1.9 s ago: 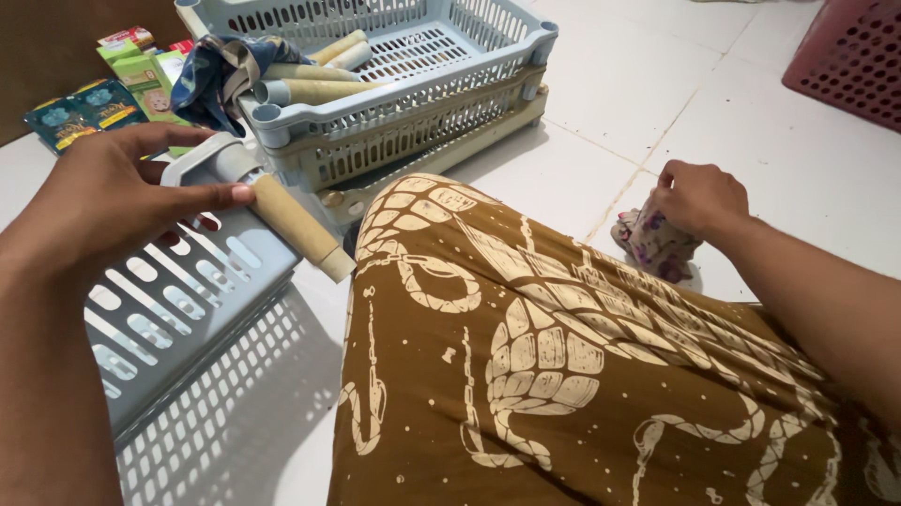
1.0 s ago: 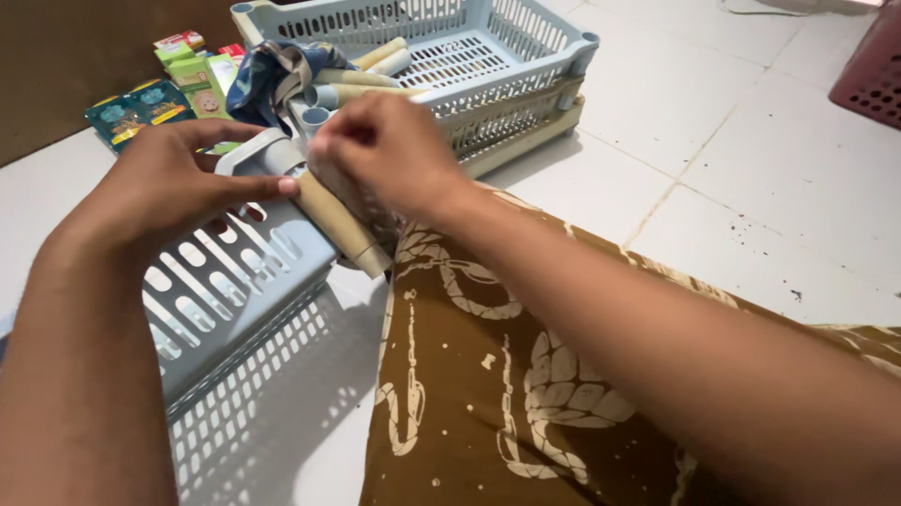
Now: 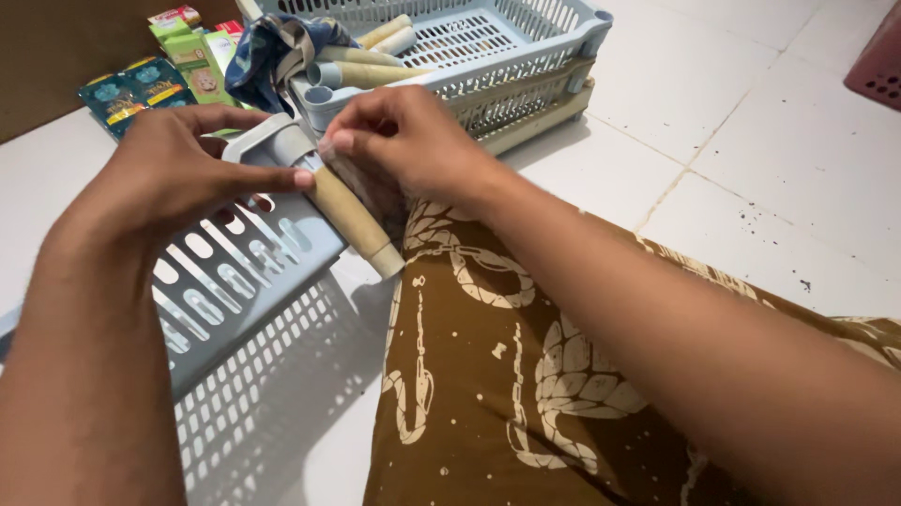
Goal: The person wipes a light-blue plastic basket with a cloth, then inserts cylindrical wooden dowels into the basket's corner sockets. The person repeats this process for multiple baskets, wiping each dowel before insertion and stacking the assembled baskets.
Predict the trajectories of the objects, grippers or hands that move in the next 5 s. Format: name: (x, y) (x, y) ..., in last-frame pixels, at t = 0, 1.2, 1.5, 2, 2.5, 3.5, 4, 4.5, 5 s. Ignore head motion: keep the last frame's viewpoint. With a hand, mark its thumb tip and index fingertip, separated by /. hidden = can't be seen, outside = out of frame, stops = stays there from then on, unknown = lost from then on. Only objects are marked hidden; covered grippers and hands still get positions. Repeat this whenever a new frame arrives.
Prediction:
light-blue plastic basket: (232, 274) (238, 278) (219, 262) (211, 250) (211, 255) (194, 260) (186, 272) (158, 289) (148, 330)
floral wiping cloth: (369, 190) (414, 147) (531, 146) (564, 176) stops
short tan dowel: (353, 219) (353, 219) (353, 219) (330, 185) (317, 170) (298, 151) (315, 152) (314, 163) (327, 248)
left hand: (302, 186)/(266, 130) (302, 183)/(262, 123) (285, 173)/(248, 120) (275, 159)/(229, 99) (243, 104)/(253, 119) (210, 77)/(203, 76) (228, 86)/(231, 88) (225, 98)/(228, 98) (290, 232)/(221, 176)
right hand: (343, 144)/(339, 144) (477, 65)/(464, 73) (543, 87)/(545, 87) (333, 255)/(346, 176) (341, 213)/(336, 160) (338, 170)/(328, 187) (347, 212)/(362, 165) (325, 253)/(334, 230) (318, 233)/(307, 194)

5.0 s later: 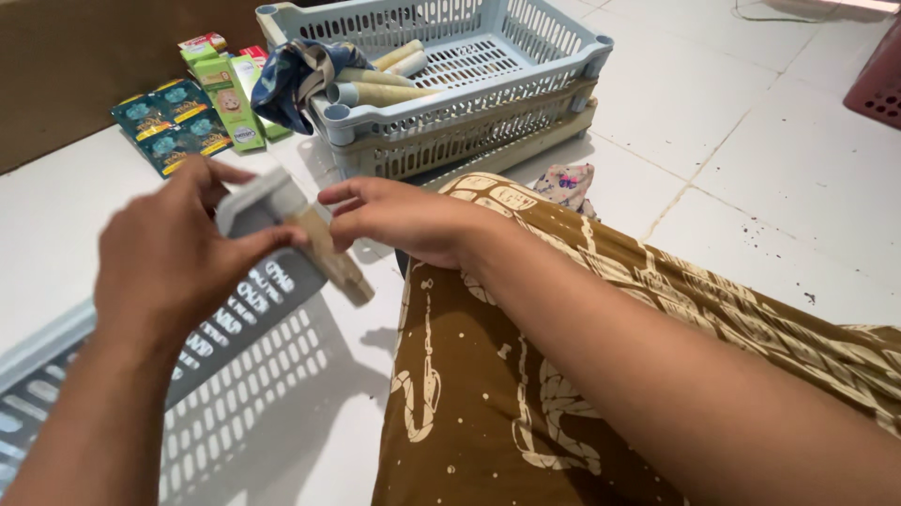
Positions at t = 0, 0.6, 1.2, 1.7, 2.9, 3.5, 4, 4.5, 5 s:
light-blue plastic basket: (176, 323) (159, 329) (417, 207) stops
floral wiping cloth: (566, 187) (566, 187) (566, 187) (566, 187) (564, 197) (708, 151) (712, 183) (702, 201) (699, 184)
short tan dowel: (334, 257) (356, 351) (355, 368) (355, 368) (355, 368) hidden hidden hidden hidden
short pale dowel with blue tip: (405, 66) (405, 66) (415, 50) (419, 43) hidden (682, 102) (713, 141) (700, 168) (688, 101)
left hand: (300, 240)/(236, 186) (335, 336)/(323, 303) (427, 61)/(423, 44) (428, 84)/(398, 67) outside (653, 109)/(656, 136) (691, 142)/(682, 175) (695, 172)/(668, 178) (680, 124)/(654, 125)
right hand: (326, 241)/(316, 204) (398, 129)/(384, 109) (443, 156)/(426, 97) (455, 149)/(430, 84) (591, 190)/(602, 196) (749, 129)/(734, 110) (754, 138)/(707, 146) (723, 149)/(701, 157) (728, 134)/(697, 137)

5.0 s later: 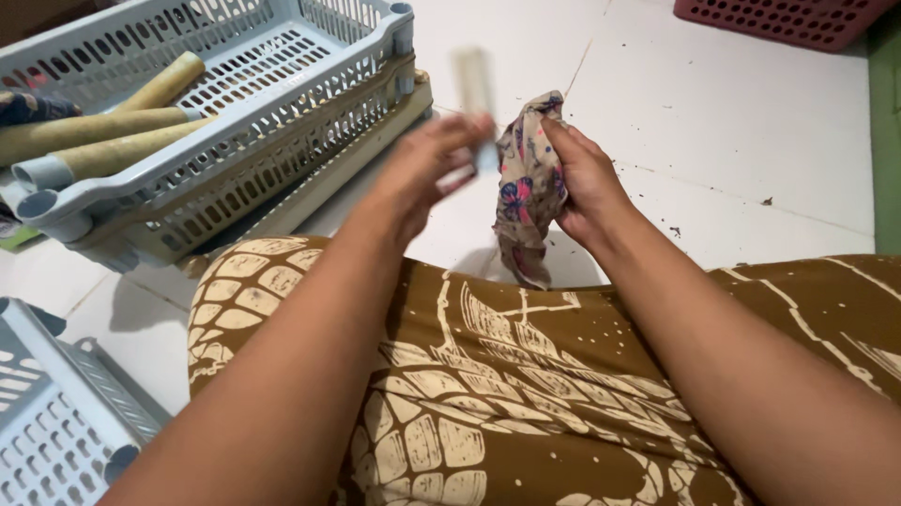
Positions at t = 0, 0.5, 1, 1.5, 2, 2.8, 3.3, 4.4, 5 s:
light-blue plastic basket: (56, 422) (56, 422) (56, 422) (56, 422) (56, 422) outside outside outside outside
floral wiping cloth: (529, 186) (512, 209) (500, 226) (537, 267) stops
short tan dowel: hidden hidden hidden hidden hidden (192, 467) outside hidden hidden
short pale dowel with blue tip: (477, 105) (317, 71) (368, 81) (465, 133) (399, 144) (57, 295) outside (0, 446) outside
left hand: (489, 125)/(477, 120) (348, 75)/(328, 92) (391, 89)/(372, 99) (477, 150)/(474, 149) (375, 131)/(361, 87) (104, 419)/(77, 422) outside outside/(46, 440) outside
right hand: (549, 119)/(524, 124) (374, 246)/(391, 199) (510, 281)/(492, 210) (502, 139)/(483, 178) (417, 176)/(421, 148) (102, 310)/(102, 261) outside (30, 424)/(4, 475) (19, 400)/(32, 412)

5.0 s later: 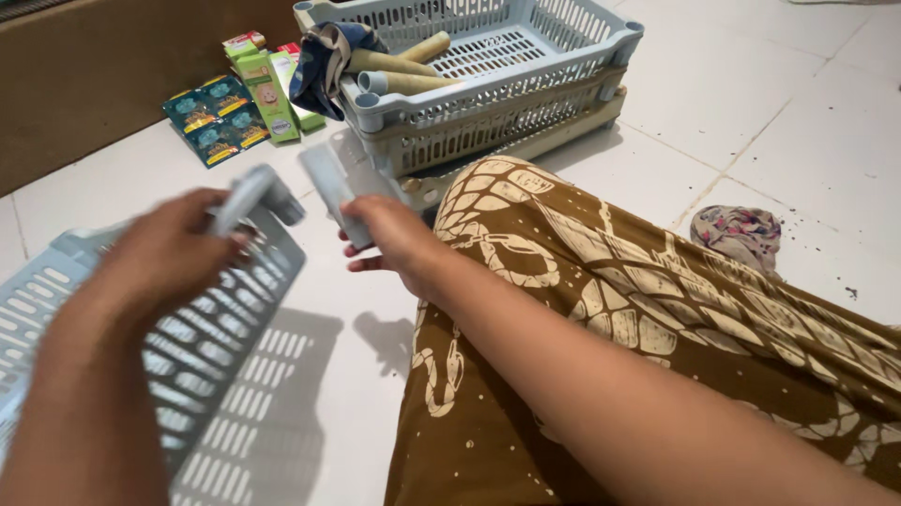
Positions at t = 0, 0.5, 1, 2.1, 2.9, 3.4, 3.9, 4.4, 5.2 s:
light-blue plastic basket: (155, 344) (137, 318) (155, 319) (120, 342) (162, 350) (178, 328) stops
short pale dowel with blue tip: (335, 194) (316, 217) (306, 201) (321, 189) (385, 352) (394, 368) hidden hidden hidden
long tan dowel with blue end: (408, 83) (408, 83) (408, 83) (408, 83) (408, 83) (408, 83) (408, 83) (410, 69) (419, 57)
left hand: (249, 246)/(228, 209) (179, 192)/(181, 147) (207, 193)/(209, 145) (228, 206)/(203, 127) (357, 367)/(321, 306) (357, 335)/(344, 328) (361, 132)/(360, 125) (365, 88)/(362, 79) (422, 116)/(405, 114)
right hand: (347, 209)/(339, 225) (318, 233)/(333, 238) (323, 209)/(325, 204) (351, 184)/(328, 201) (321, 259)/(323, 277) (330, 279)/(329, 260) (409, 117)/(395, 107) (417, 98)/(408, 111) (429, 115)/(429, 102)

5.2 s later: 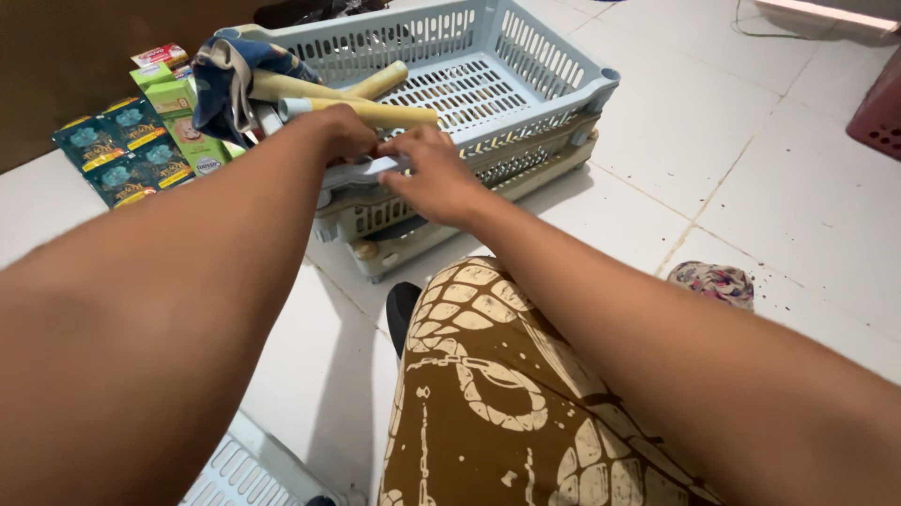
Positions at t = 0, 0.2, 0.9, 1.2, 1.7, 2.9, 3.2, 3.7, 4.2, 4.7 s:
floral wiping cloth: (712, 284) (712, 284) (726, 326) (716, 289) (702, 298) (705, 301) (705, 299) (704, 299) (702, 308) (702, 307)
short tan dowel with blue tip: hidden (385, 134) (701, 134) (675, 240) (694, 230) (722, 269) (703, 270) (710, 266) (704, 255) (663, 244)
left hand: (376, 162)/(356, 158) (382, 152)/(357, 144) (675, 163)/(663, 175) (670, 254)/(669, 265) (679, 249)/(680, 264) (712, 282)/(682, 276) (696, 264)/(686, 282) (708, 279)/(693, 294) (702, 273)/(674, 289) (668, 233)/(645, 248)
right hand: (384, 173)/(384, 154) (443, 168)/(437, 149) (711, 278)/(707, 270) (697, 307)/(721, 293) (745, 260)/(729, 252) (762, 246)/(726, 250) (739, 243)/(708, 246) (725, 250)/(692, 250) (709, 248)/(681, 249) (676, 272)/(652, 265)

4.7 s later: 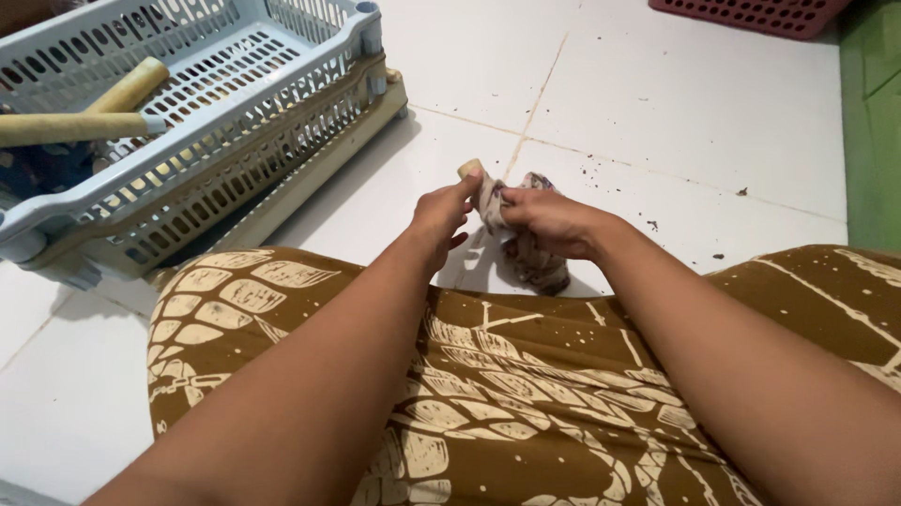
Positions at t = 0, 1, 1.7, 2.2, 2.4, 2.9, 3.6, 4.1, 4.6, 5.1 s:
floral wiping cloth: (528, 239) (541, 232) (508, 267) (470, 306) stops
short tan dowel with blue tip: (481, 187) (454, 181) (240, 106) outside (80, 396) (89, 396) (34, 363) (31, 350) outside outside
left hand: (479, 176)/(475, 194) (424, 173)/(437, 182) (180, 122)/(215, 118) (27, 441)/outside outside outside outside outside outside outside
right hand: (496, 212)/(481, 210) (556, 193)/(581, 174) (248, 94)/(261, 102) outside (24, 400)/(59, 367) (36, 399)/(59, 376) (48, 360)/(60, 345) (55, 365)/(43, 334) outside outside/(10, 324)

